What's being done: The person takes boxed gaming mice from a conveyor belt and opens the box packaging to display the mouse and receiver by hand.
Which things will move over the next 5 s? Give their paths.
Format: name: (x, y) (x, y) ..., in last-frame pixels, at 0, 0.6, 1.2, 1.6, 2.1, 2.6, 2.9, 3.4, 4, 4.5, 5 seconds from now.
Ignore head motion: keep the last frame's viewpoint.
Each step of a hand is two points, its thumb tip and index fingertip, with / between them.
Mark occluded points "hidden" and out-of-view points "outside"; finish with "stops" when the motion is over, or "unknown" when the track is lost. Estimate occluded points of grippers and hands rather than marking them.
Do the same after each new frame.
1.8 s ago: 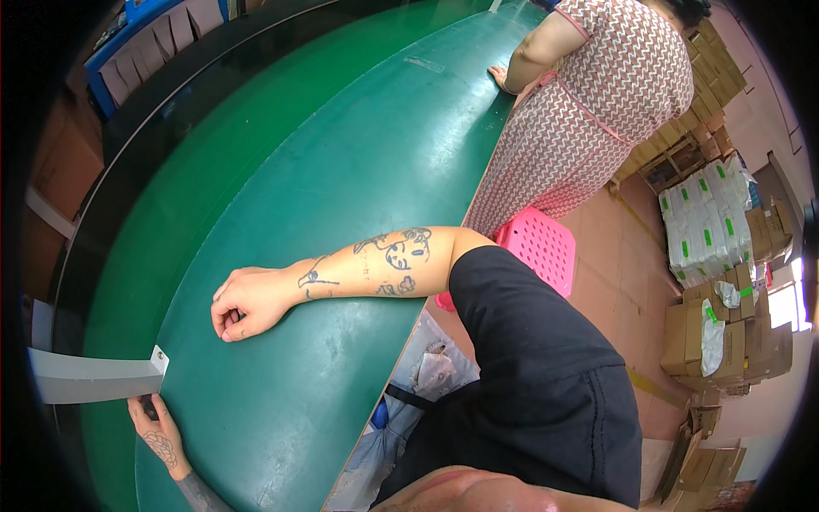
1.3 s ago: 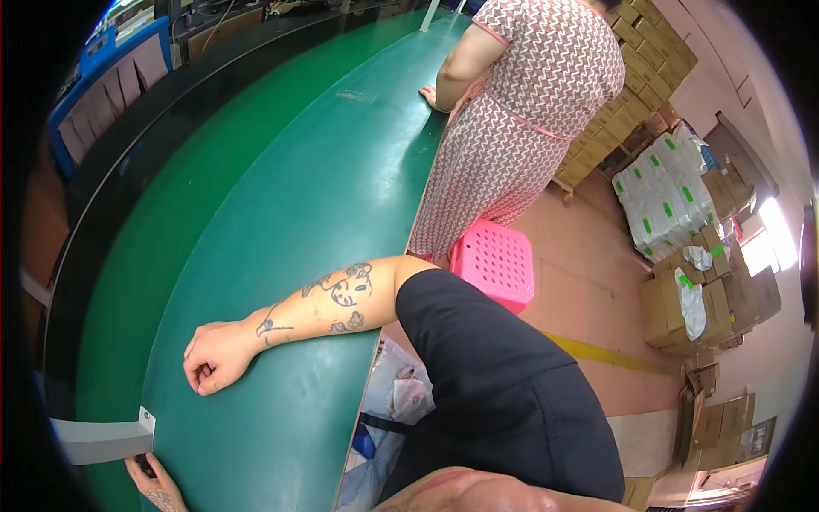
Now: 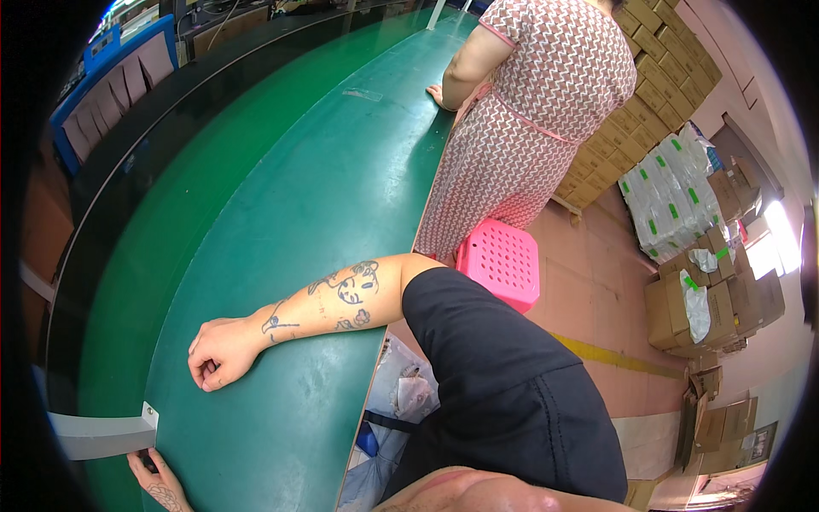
small dark handheld item: (146, 460) (146, 454) (155, 432) (151, 431) (144, 425) (148, 442) (150, 453) stops
left hand: (145, 450)/(130, 440) (147, 445)/(132, 437) (163, 432)/(136, 421) (158, 425)/(130, 413) (152, 420)/(131, 411) (159, 440)/(144, 438) (153, 439)/(135, 431) (149, 445)/(128, 438) stops
right hand: (209, 388)/(207, 386) (214, 382)/(212, 381) (222, 354)/(220, 350) (218, 350)/(216, 346) (219, 350)/(216, 346) (216, 379)/(211, 374) (215, 380)/(212, 375) (211, 387)/(210, 384) stops

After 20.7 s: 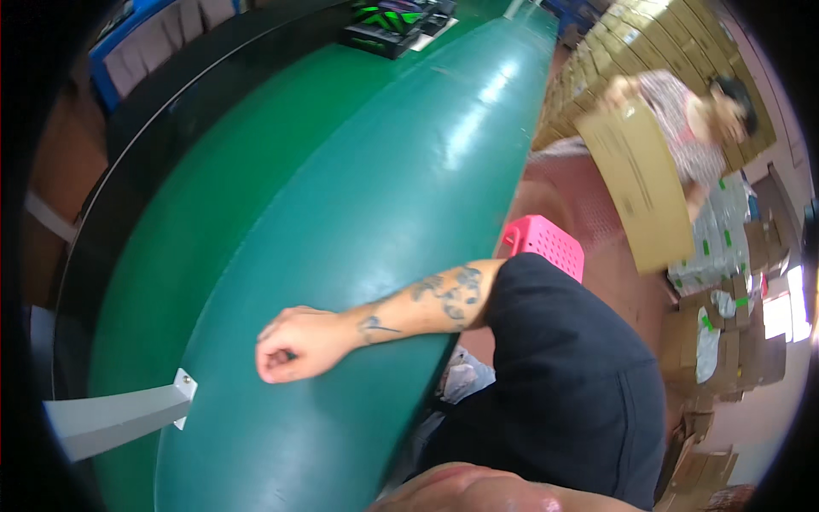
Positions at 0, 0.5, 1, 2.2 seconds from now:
black and green gaming mouse box: (390, 15) (390, 15) (390, 15) (227, 281)
left hand: (334, 458)/(326, 455) (348, 485)/(344, 484) (382, 485)/(380, 484) (138, 287)/(135, 282)
right hand: (271, 380)/(272, 375) (252, 369)/(247, 363) (369, 52)/(371, 58) (312, 289)/(261, 215)

